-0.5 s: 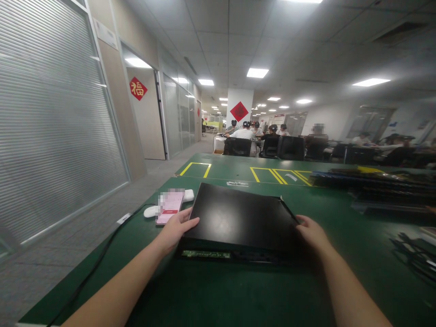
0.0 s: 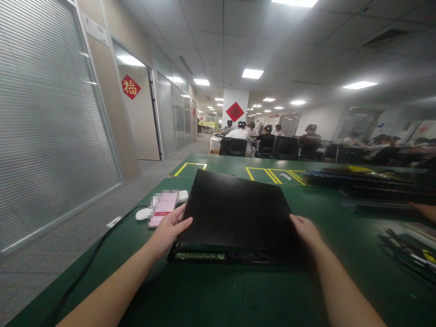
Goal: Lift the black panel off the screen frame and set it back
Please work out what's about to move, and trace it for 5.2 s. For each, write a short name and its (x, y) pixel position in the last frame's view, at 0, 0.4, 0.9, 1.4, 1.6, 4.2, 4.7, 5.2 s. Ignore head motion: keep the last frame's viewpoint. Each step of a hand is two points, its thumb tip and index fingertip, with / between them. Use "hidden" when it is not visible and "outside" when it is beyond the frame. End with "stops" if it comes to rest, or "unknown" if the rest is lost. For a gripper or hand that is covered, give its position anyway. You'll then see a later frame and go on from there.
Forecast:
black flat display panel: (238, 211) (239, 202) (248, 206) (304, 203) (318, 202) (282, 194) (256, 202) (240, 206)
left hand: (196, 218)/(196, 200) (181, 208)/(185, 195) (188, 208)/(192, 206) (203, 237)/(208, 224) (204, 241)/(210, 231) (193, 217)/(192, 204) (189, 210)/(193, 204) (177, 211)/(181, 202)
right hand: (291, 215)/(288, 220) (300, 207)/(292, 204) (308, 210)/(301, 212) unknown

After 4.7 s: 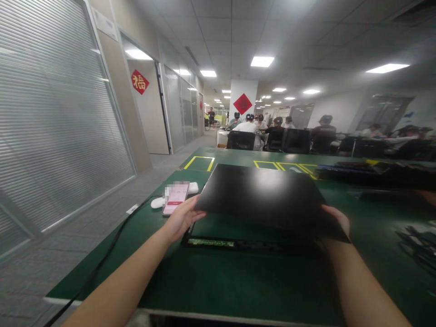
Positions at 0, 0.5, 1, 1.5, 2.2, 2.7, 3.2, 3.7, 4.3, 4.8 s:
black flat display panel: (264, 194) (248, 198) (251, 206) (242, 202) (245, 203) (246, 207) stops
left hand: (198, 201)/(202, 195) (188, 200)/(191, 193) (197, 208)/(203, 194) (192, 205)/(196, 191) (200, 208)/(202, 192) (203, 211)/(205, 193) (202, 211)/(206, 196) stops

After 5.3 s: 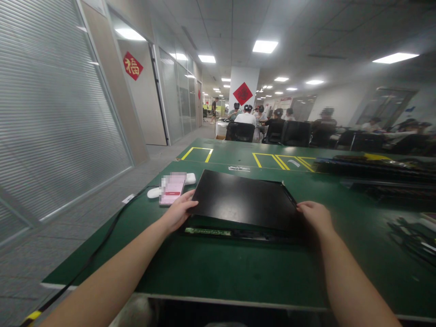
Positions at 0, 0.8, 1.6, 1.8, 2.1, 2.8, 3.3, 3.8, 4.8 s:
left hand: (200, 203)/(202, 189) (201, 203)/(203, 189) (201, 207)/(200, 197) (199, 210)/(198, 201) (192, 197)/(192, 186) (181, 189)/(178, 185) (197, 207)/(200, 204) (196, 208)/(198, 196) (196, 208)/(196, 196)

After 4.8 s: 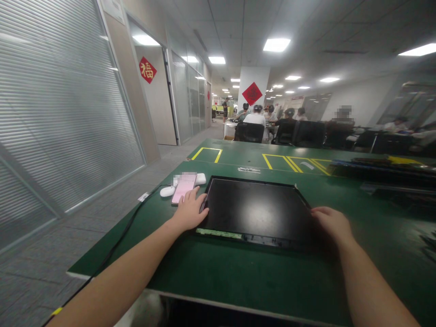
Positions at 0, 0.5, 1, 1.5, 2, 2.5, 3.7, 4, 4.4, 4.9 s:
left hand: (206, 209)/(206, 196) (207, 208)/(207, 196) (207, 209)/(206, 196) (207, 208)/(207, 198) (201, 207)/(198, 212) (200, 203)/(198, 203) (208, 203)/(206, 192) (209, 200)/(212, 193) (212, 204)/(210, 200) (213, 204)/(209, 201)

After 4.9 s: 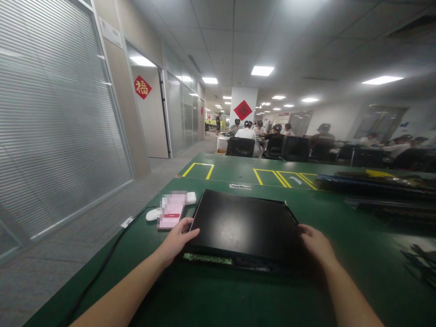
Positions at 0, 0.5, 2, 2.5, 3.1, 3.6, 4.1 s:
black flat display panel: (245, 224) (245, 223) (248, 210) (254, 210) (313, 206) (337, 219) (329, 218)
left hand: (203, 229)/(199, 224) (202, 229)/(199, 222) (192, 219)/(191, 210) (191, 217)/(193, 209) (205, 247)/(208, 233) (205, 247)/(209, 237) (206, 247)/(209, 237)
right hand: (303, 235)/(298, 227) (301, 233)/(299, 226) (305, 220)/(301, 215) (317, 223)/(315, 218) (345, 226)/(349, 219) (354, 231)/(372, 231) (340, 236)/(345, 232)

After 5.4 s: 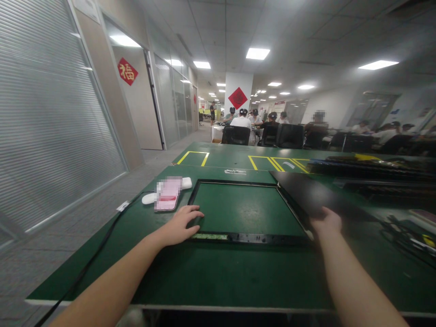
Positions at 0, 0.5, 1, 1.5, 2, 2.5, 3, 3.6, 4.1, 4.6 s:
black flat display panel: hidden hidden (277, 181) (250, 194) (231, 194) (237, 201) stops
left hand: (200, 227)/(205, 217) (199, 227)/(203, 217) (188, 196)/(190, 194) (186, 198)/(193, 191) (179, 195)/(183, 183) (192, 204)/(195, 193) (194, 203)/(197, 195) (196, 206)/(199, 197) stops

